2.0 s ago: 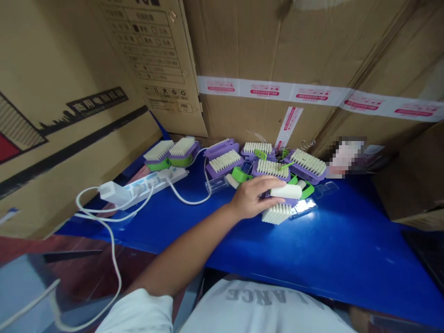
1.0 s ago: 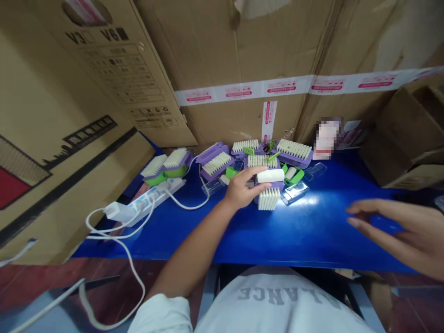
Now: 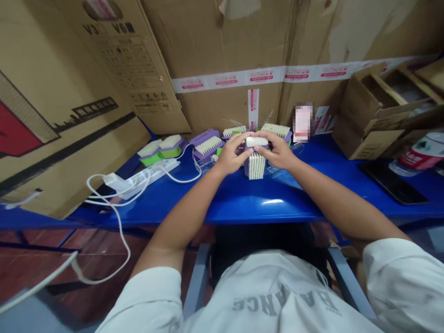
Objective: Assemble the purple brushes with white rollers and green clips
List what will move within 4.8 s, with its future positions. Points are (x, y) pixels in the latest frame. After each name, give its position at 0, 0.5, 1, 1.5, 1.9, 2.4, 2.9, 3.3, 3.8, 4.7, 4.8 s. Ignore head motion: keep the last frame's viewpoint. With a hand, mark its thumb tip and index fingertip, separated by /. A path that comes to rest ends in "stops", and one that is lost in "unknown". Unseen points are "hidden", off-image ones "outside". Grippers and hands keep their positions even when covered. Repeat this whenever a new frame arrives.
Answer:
left hand: (253, 152)/(252, 136) (251, 147)/(249, 142) (251, 146)/(250, 144) (253, 147)/(248, 146) (253, 148)/(250, 146) (254, 147)/(248, 147) (254, 147)/(247, 148) (255, 148)/(248, 148) (255, 148)/(248, 147) (260, 163)/(249, 148) (260, 160)/(248, 148)
right hand: (254, 150)/(248, 138) (255, 151)/(252, 139) (256, 150)/(253, 140) (256, 150)/(255, 144) (256, 151)/(255, 144) (257, 150)/(258, 145) (258, 150)/(259, 145) (257, 151)/(260, 147) (257, 154)/(254, 138) (256, 153)/(256, 144) (256, 154)/(253, 144)

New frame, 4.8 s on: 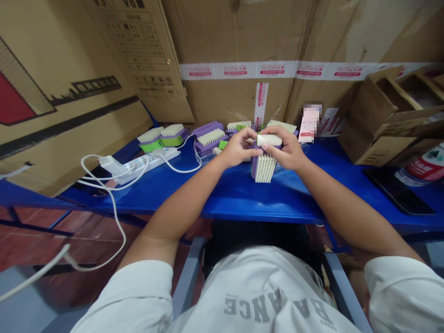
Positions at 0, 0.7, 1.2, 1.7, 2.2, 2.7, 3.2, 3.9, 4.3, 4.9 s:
left hand: (264, 154)/(252, 142) (268, 156)/(259, 144) (269, 158)/(256, 145) (269, 158)/(255, 146) (268, 155)/(252, 148) (268, 155)/(252, 148) (270, 159)/(254, 146) (268, 156)/(263, 136) (273, 157)/(259, 145) (272, 157)/(257, 146)
right hand: (261, 147)/(258, 137) (257, 149)/(259, 140) (258, 150)/(257, 141) (256, 150)/(259, 140) (254, 152)/(260, 143) (254, 152)/(261, 143) (254, 151)/(261, 142) (258, 148)/(261, 140) (257, 149)/(260, 140) (255, 150)/(259, 142)

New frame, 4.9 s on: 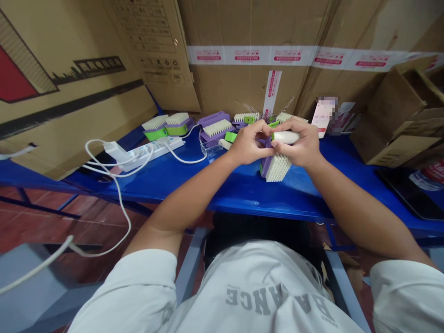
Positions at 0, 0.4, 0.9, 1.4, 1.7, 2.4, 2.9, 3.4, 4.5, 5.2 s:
purple brush with white roller: (277, 161) (278, 159) (278, 159) (278, 157) (273, 155) (266, 155) stops
left hand: (282, 152)/(266, 140) (280, 153)/(273, 127) (280, 152)/(275, 126) (277, 148)/(279, 128) (272, 141)/(273, 129) (270, 138)/(274, 127) (273, 141)/(272, 129) (270, 138)/(273, 126) (272, 137)/(270, 123) (269, 142)/(271, 122)
right hand: (265, 143)/(269, 135) (267, 143)/(270, 134) (266, 143)/(269, 134) (274, 137)/(279, 131) (271, 140)/(273, 129) (269, 145)/(273, 133) (265, 155)/(275, 134) (266, 148)/(268, 130) (266, 149)/(274, 129) (266, 145)/(266, 122)

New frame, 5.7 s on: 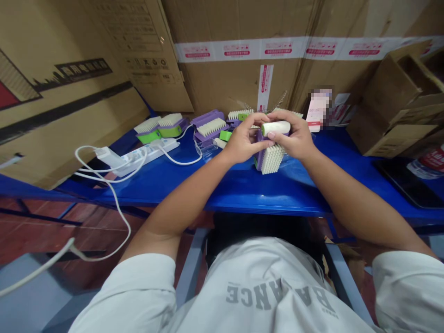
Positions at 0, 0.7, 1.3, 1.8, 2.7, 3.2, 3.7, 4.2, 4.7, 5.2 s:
left hand: (274, 144)/(268, 123) (277, 145)/(261, 135) (271, 143)/(264, 135) (273, 146)/(261, 137) (273, 147)/(261, 136) (272, 148)/(262, 132) (273, 148)/(265, 133) (272, 146)/(261, 133) stops
right hand: (265, 138)/(265, 122) (264, 138)/(265, 128) (264, 139)/(267, 128) (260, 146)/(268, 131) (260, 144)/(270, 131) (262, 142)/(269, 129) (262, 141)/(269, 129) stops

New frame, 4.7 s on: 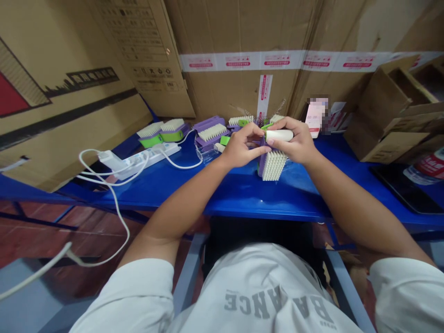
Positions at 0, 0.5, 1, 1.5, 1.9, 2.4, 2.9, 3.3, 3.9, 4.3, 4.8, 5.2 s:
left hand: (271, 153)/(260, 139) (272, 152)/(261, 139) (271, 153)/(261, 139) (271, 153)/(260, 140) (272, 153)/(261, 139) (271, 154)/(260, 139) (272, 153)/(260, 138) (267, 150)/(261, 126) (267, 146)/(269, 133) (268, 145)/(263, 140) (266, 143)/(258, 140) (262, 145)/(258, 141)
right hand: (263, 143)/(268, 135) (263, 144)/(268, 135) (262, 144)/(268, 136) (263, 144)/(268, 136) (263, 143)/(268, 136) (264, 144)/(268, 136) (265, 145)/(268, 132) (268, 148)/(269, 127) (259, 150)/(268, 136) stops

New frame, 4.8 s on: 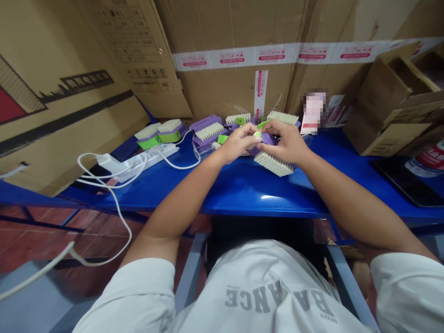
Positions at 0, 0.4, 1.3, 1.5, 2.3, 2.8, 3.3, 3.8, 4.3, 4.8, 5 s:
left hand: (263, 139)/(255, 137) (259, 143)/(255, 139) (255, 145)/(254, 139) (256, 144)/(254, 139) (257, 148)/(261, 139) (257, 150)/(262, 142) (259, 149)/(262, 141) (258, 149)/(261, 141) (257, 150)/(262, 142) (257, 154)/(260, 145) (259, 153)/(260, 145)
right hand: (255, 148)/(261, 137) (255, 148)/(256, 133) (254, 148)/(261, 145) stops

